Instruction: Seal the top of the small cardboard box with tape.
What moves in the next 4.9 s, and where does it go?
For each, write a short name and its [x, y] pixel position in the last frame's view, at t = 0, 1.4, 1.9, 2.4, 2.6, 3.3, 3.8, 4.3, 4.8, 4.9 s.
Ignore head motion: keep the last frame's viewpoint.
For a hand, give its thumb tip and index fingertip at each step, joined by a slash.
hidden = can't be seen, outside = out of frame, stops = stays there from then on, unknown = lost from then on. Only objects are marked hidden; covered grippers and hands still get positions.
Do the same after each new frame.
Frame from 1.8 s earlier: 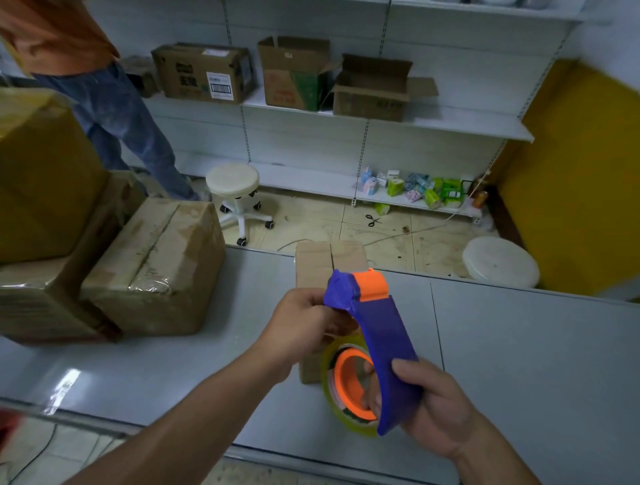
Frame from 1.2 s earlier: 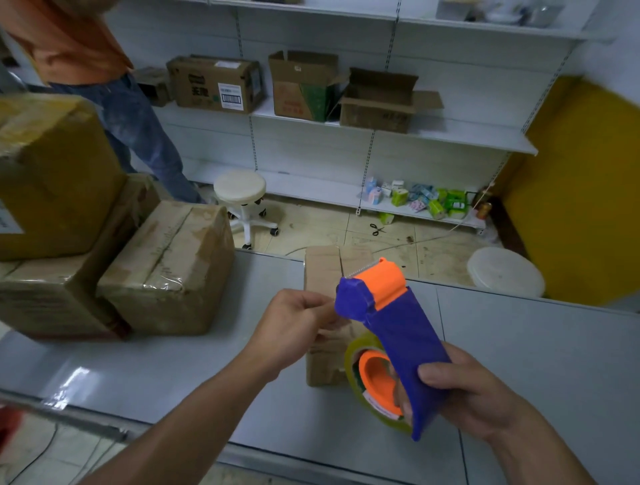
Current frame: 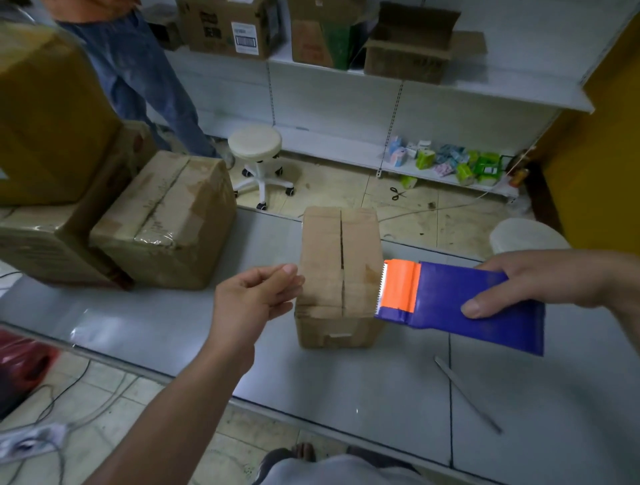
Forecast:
blue and orange tape dispenser: [455, 302] [446, 318] [448, 319] [445, 320] [449, 321] [466, 338] [484, 333] [462, 313] [473, 339] [466, 338]
left hand: [290, 267]/[294, 270] [301, 306]/[291, 297] [297, 306]/[302, 291] [297, 261]/[300, 241] [378, 269]/[377, 245] [384, 284]/[379, 247] [385, 284]/[379, 245] [388, 288]/[381, 247] stops
right hand: [471, 313]/[459, 317] [457, 331]/[449, 330] [459, 334]/[447, 330] [458, 336]/[447, 331] [463, 340]/[453, 336] [487, 352]/[473, 353] [506, 346]/[493, 346] [452, 326]/[461, 324] [446, 326]/[485, 340] [441, 324]/[480, 338]

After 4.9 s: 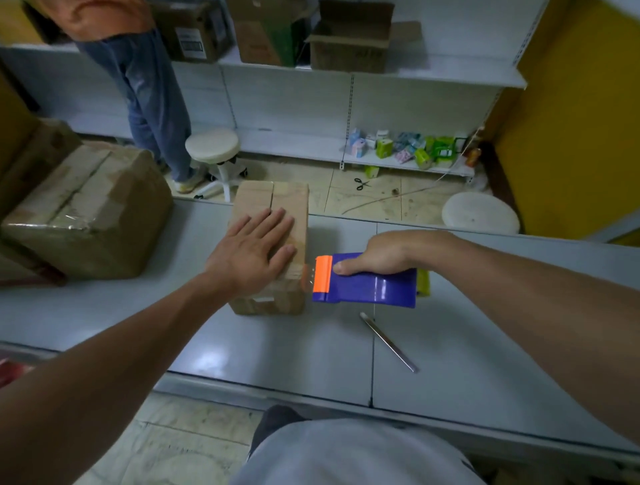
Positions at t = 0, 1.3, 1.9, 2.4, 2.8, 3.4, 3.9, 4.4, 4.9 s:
blue and orange tape dispenser: [368, 283] [425, 293] [435, 297] stops
left hand: [292, 244]/[291, 211] [285, 235]/[285, 208] [255, 266]/[273, 226] [268, 275]/[271, 240] [266, 276]/[272, 238] [213, 236]/[226, 223] [235, 259]/[224, 220] [223, 236]/[227, 222] [267, 237]/[235, 206]
right hand: [335, 269]/[373, 278] [413, 300]/[440, 306] [264, 273]/[277, 237] [274, 269]/[283, 236] [288, 238]/[309, 222] [302, 255]/[318, 237] [289, 254]/[305, 239] [292, 242]/[300, 220] [273, 248]/[305, 226]

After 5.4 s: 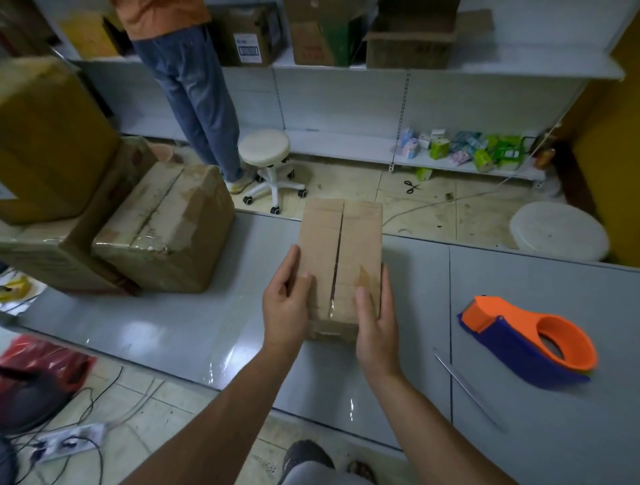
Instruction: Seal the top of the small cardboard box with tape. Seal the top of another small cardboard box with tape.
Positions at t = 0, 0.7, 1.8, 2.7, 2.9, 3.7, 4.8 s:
small oblong cardboard box: [339, 266] [271, 209] [104, 159] hidden hidden hidden [124, 156]
small cardboard box with printed characters: hidden hidden hidden outside outside outside [290, 241]
left hand: [307, 273]/[294, 247] [234, 210]/[236, 197] [74, 120]/[84, 126] outside outside outside [246, 273]/[243, 272]
right hand: [358, 287]/[379, 261] [291, 209]/[312, 186] [98, 120]/[116, 117] outside outside outside [312, 264]/[317, 252]

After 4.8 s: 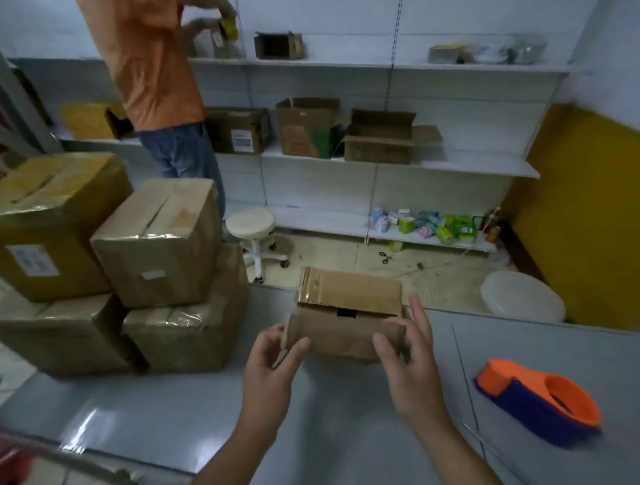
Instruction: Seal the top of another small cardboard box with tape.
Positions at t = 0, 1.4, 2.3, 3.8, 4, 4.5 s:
blue and orange tape dispenser: [540, 402] [540, 402] [524, 394] [459, 328] [440, 321] [417, 317]
small cardboard box with printed characters: [346, 315] [359, 342] [366, 356] stops
left hand: [307, 347]/[297, 346] [364, 326]/[361, 308] [419, 325]/[405, 295] [444, 291]/[435, 299] [444, 292]/[431, 295] [381, 293]/[395, 289]
right hand: [369, 336]/[372, 325] [378, 319]/[381, 298] [530, 414]/[549, 401] [515, 332]/[459, 335] [489, 330]/[437, 333] [458, 320]/[417, 331]

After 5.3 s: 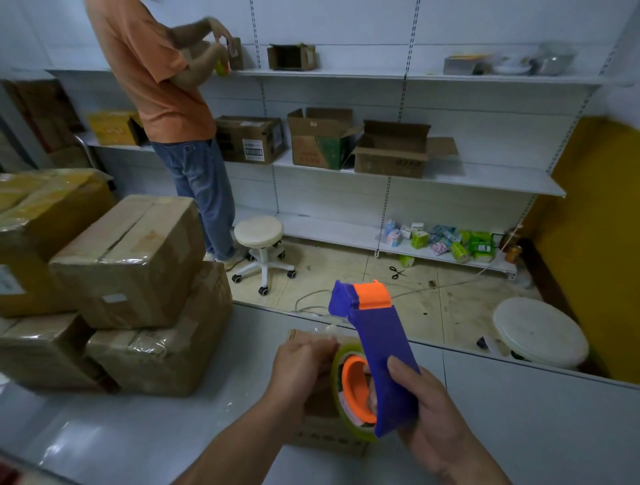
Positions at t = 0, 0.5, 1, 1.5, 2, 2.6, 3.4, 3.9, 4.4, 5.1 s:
blue and orange tape dispenser: [372, 360] [370, 364] [375, 356] [393, 351] [424, 361] [400, 374] [370, 373] [354, 362] [334, 348] [315, 355]
left hand: [338, 340]/[344, 350] [321, 325]/[344, 325] [328, 301]/[336, 308] [344, 268]/[353, 268] [348, 266]/[354, 266] [325, 299]/[328, 296] [292, 339]/[299, 343] [287, 338]/[289, 352] [272, 337]/[277, 345] [275, 355]/[280, 372]
right hand: [390, 387]/[356, 372] [402, 409]/[361, 383] [408, 394]/[372, 373] [436, 394]/[394, 362] [462, 397]/[424, 372] [430, 405]/[410, 380] [401, 382]/[399, 372] [383, 370]/[388, 366] [353, 349]/[363, 355] [334, 362]/[350, 358]

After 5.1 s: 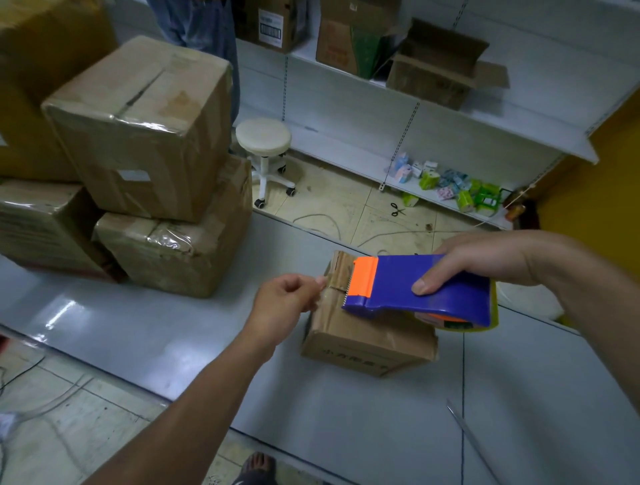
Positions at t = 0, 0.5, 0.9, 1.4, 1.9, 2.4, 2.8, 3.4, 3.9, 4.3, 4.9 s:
blue and orange tape dispenser: [420, 289] [414, 292] [419, 292] [432, 291] [505, 323] [509, 331] [488, 337] [496, 343] [511, 352] [498, 354] [509, 377]
small cardboard box with printed characters: [370, 328] [370, 328] [375, 333] [378, 334] [376, 321] [382, 323] [385, 322] [393, 318] [394, 320] [396, 322] [388, 317]
left hand: [321, 275]/[323, 292] [322, 277]/[322, 278] [403, 332]/[361, 230] [398, 358]/[371, 234] [391, 349]/[387, 255] [391, 347]/[397, 264] [391, 344]/[392, 263] [387, 344]/[391, 263] [386, 346]/[394, 266] [389, 348]/[396, 267] [442, 309]/[439, 275]
right hand: [417, 296]/[418, 294] [410, 294]/[413, 298] [406, 299]/[414, 296] [426, 294]/[432, 301] [523, 334]/[508, 337] [523, 341]/[510, 348] [518, 359]/[478, 354] [532, 365]/[487, 356] [556, 378]/[499, 368] [526, 376]/[493, 377] [539, 401]/[503, 398]

